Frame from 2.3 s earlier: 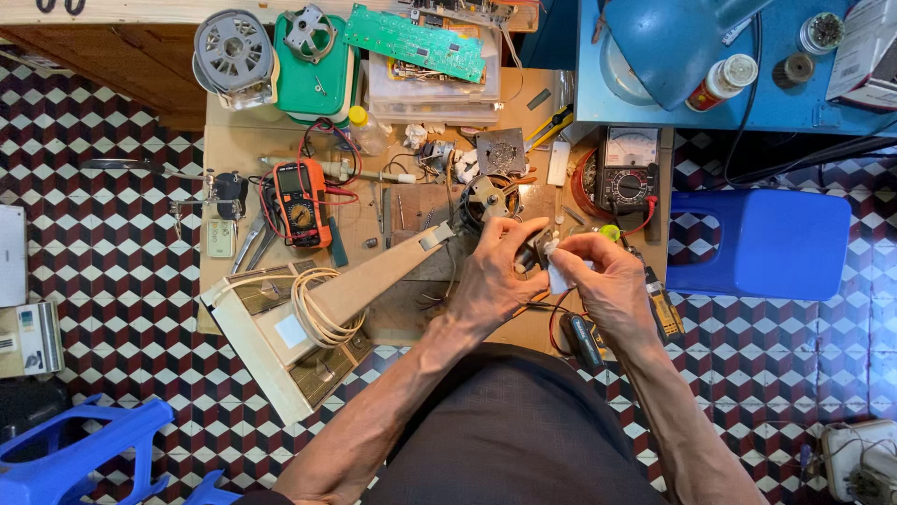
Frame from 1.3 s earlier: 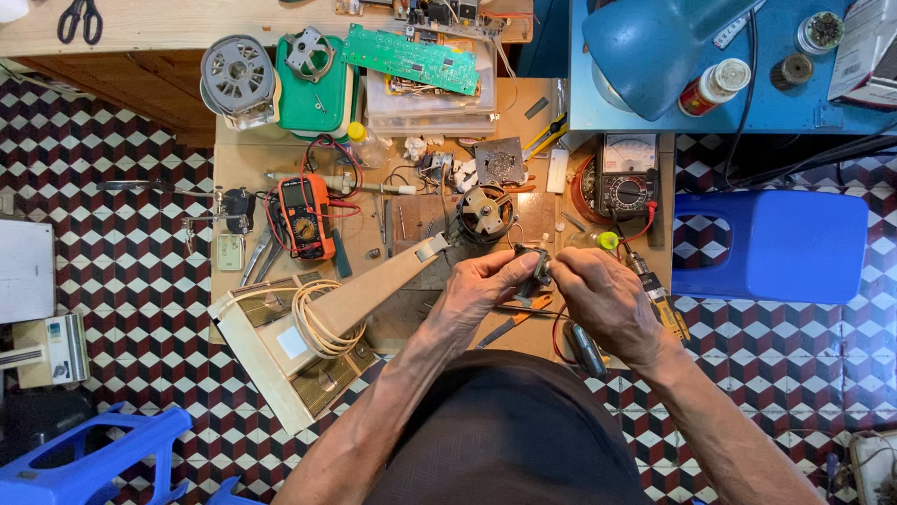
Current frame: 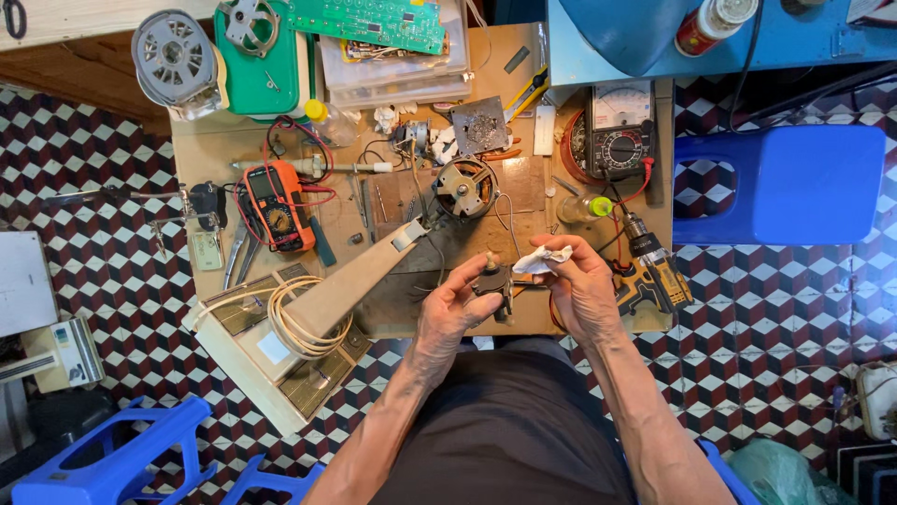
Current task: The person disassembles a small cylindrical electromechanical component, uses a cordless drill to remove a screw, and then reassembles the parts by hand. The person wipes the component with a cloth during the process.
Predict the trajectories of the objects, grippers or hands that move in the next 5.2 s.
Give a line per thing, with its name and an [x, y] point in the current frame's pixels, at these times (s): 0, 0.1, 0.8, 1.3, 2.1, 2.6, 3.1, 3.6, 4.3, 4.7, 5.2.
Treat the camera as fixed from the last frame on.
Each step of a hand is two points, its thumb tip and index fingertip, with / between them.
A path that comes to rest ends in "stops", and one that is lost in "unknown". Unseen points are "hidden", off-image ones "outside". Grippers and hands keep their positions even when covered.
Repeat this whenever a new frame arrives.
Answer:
small metal gearbox housing: [496, 295] [512, 292] [522, 254] [532, 276] [581, 251] [570, 198] [489, 134] [401, 150] [404, 174] [396, 173] [392, 168]
dark gearbox cover with shaft and knob: [492, 279] [504, 276] [515, 237] [527, 259] [594, 251] [583, 200] [505, 132] [412, 147] [415, 172] [407, 171] [402, 165]
crumpled white cloth: [541, 260] [543, 257] [540, 248] [524, 197] [523, 174] [523, 174] [523, 174] [523, 174] [523, 174] [523, 174] hidden
yellow and black cordless drill: [648, 278] [648, 278] [648, 278] [648, 278] [649, 282] [780, 400] [727, 307] [622, 298] [578, 280] [586, 281] [590, 273]
left hand: [494, 301]/[489, 260] [502, 297]/[504, 256] [512, 254]/[524, 226] [533, 279]/[518, 242] [568, 237]/[583, 235] [559, 169]/[582, 187] [466, 100]/[504, 121] [374, 130]/[406, 129] [377, 148]/[405, 150] [373, 150]/[399, 148] [369, 151]/[390, 129]
right hand: [554, 252]/[550, 243] [553, 255]/[555, 244] [560, 251]/[552, 238] [539, 188]/[539, 180] [614, 280]/[630, 291] [756, 393]/[748, 370] [705, 308]/[714, 259] [593, 298]/[599, 268] [549, 286]/[550, 259] [558, 285]/[560, 255] [545, 286]/[552, 278]

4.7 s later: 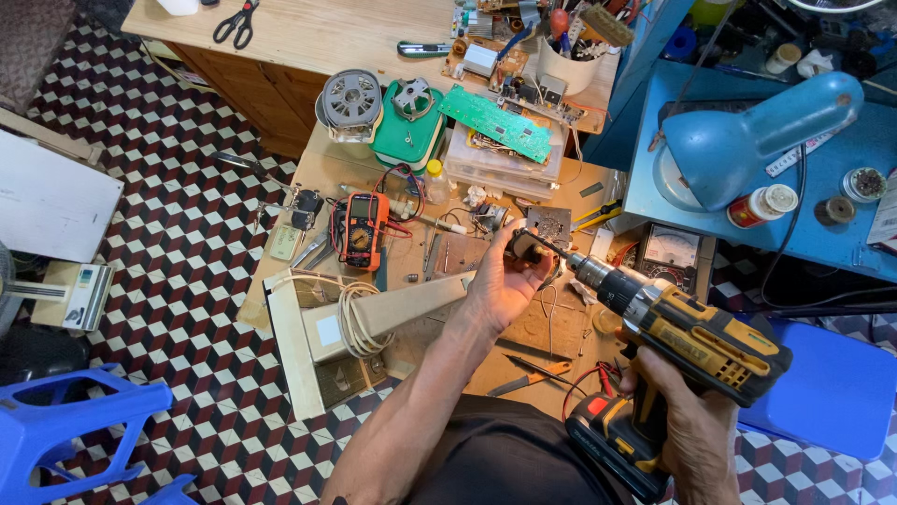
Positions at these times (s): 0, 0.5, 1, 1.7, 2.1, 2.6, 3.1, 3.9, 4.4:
small metal gearbox housing: [520, 245] [520, 241] [522, 242] [513, 244] [512, 246] [508, 247] [485, 217] [493, 224] [492, 224]
dark gearbox cover with shaft and knob: [528, 247] [528, 241] [530, 241] [521, 243] [520, 244] [517, 247] [497, 213] [504, 221] [502, 223]
yellow and black cordless drill: [680, 353] [677, 355] [685, 356] [670, 344] [668, 343] [664, 349] [658, 351] [665, 334] [647, 317]
left hand: [515, 223]/[526, 230] [514, 222]/[526, 215] [517, 221]/[530, 217] [511, 222]/[520, 223] [511, 225]/[518, 223] [507, 226]/[516, 227] [473, 206]/[511, 211] [476, 205]/[511, 225] [477, 206]/[508, 224]
right hand: [647, 357]/[650, 338] [626, 362]/[631, 360] [630, 357]/[632, 357] [621, 353]/[623, 353] [618, 353]/[620, 351] [617, 356]/[614, 341] [616, 371]/[611, 358] [617, 353]/[619, 331] [605, 339]/[601, 325]

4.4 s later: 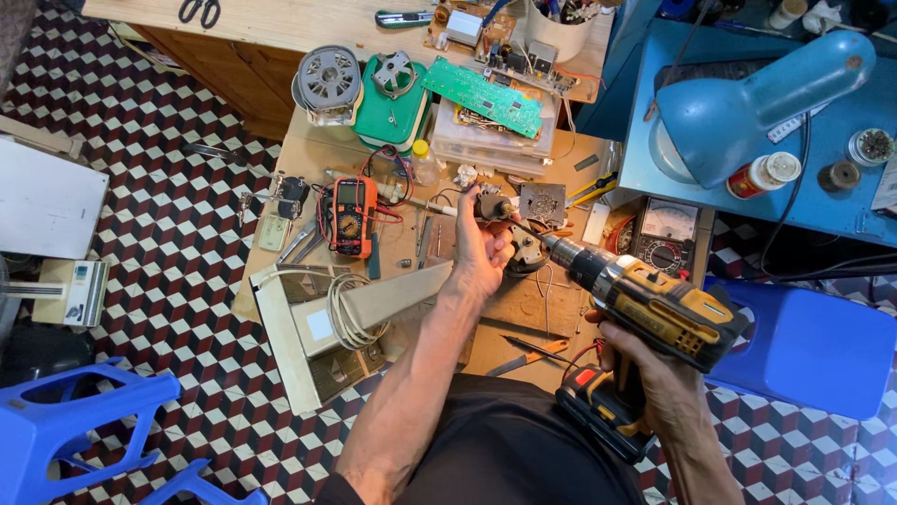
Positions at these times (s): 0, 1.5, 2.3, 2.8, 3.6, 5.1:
small metal gearbox housing: [486, 208] [464, 213] [458, 206] [459, 205] [463, 207] [502, 310]
dark gearbox cover with shaft and knob: [498, 206] [475, 212] [487, 209] [491, 209] [498, 213] [521, 314]
yellow and black cordless drill: [652, 316] [635, 301] [638, 307] [639, 303] [650, 307] [665, 393]
left hand: [470, 188]/[503, 207] [445, 201]/[479, 213] [474, 188]/[492, 213] [480, 192]/[497, 234] [487, 196]/[499, 237] [510, 292]/[529, 317]
right hand: [606, 331]/[602, 315] [606, 312]/[600, 295] [600, 319]/[595, 302] [592, 323]/[591, 311] [599, 324]/[601, 316] [633, 403]/[629, 394]

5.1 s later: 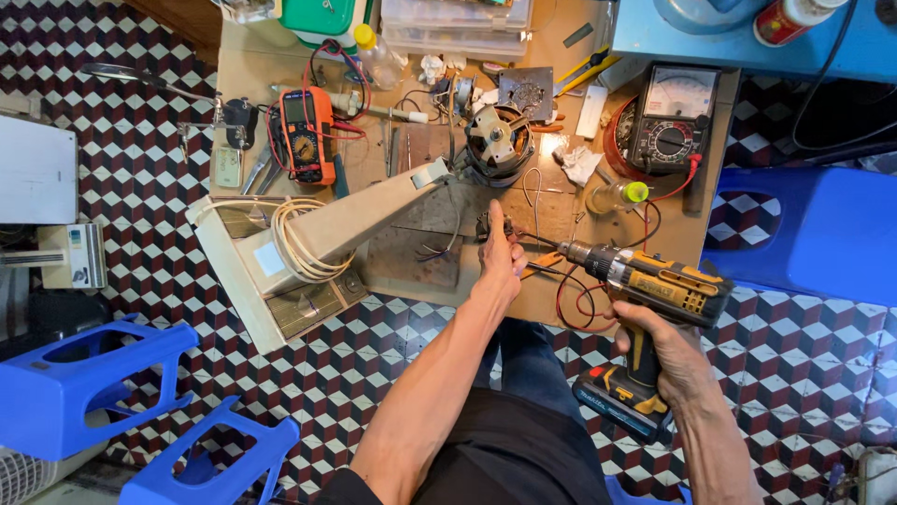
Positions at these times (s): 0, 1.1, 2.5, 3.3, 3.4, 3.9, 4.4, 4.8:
small metal gearbox housing: [486, 226] [488, 232] [495, 237] [527, 223] [533, 219] [544, 200] [544, 183] [574, 154]
dark gearbox cover with shaft and knob: [507, 227] hidden [525, 244] [537, 219] [544, 214] [559, 194] [592, 175] [628, 152]
yellow and black cordless drill: [652, 295] [618, 269] [615, 260] stops
left hand: [492, 205]/[518, 230] [496, 217]/[506, 262] [512, 225]/[518, 267] [508, 207]/[545, 234] [515, 202]/[549, 227] [523, 185]/[554, 210] [522, 168]/[559, 194] [550, 139]/[595, 163]
right hand: [620, 308]/[618, 299] [605, 281]/[609, 297] [514, 254]/[525, 228] [552, 229]/[557, 214] [558, 225]/[564, 210] [574, 202]/[578, 192] [611, 175]/[600, 174] [647, 158]/[636, 154]

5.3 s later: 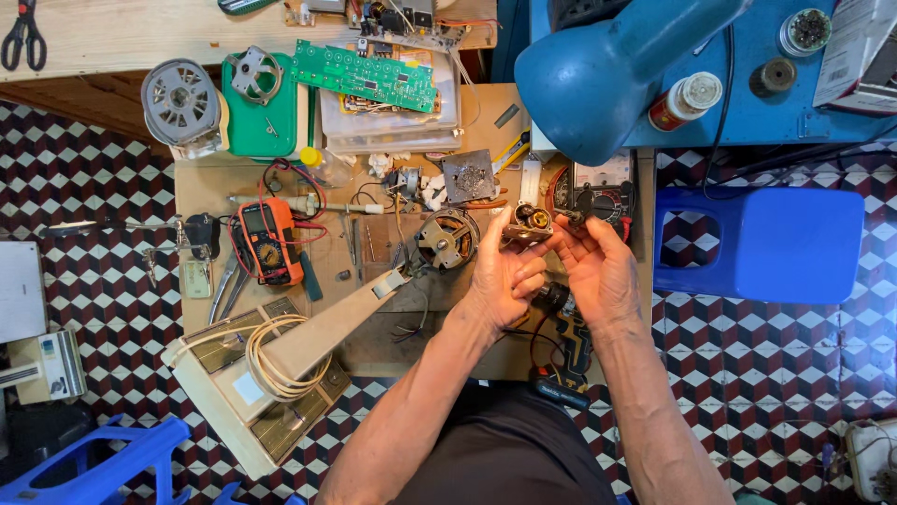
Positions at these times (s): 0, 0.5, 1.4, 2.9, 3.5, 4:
dark gearbox cover with shaft and knob: [580, 213] [575, 206] [585, 205] [574, 207] [567, 210] [562, 208]

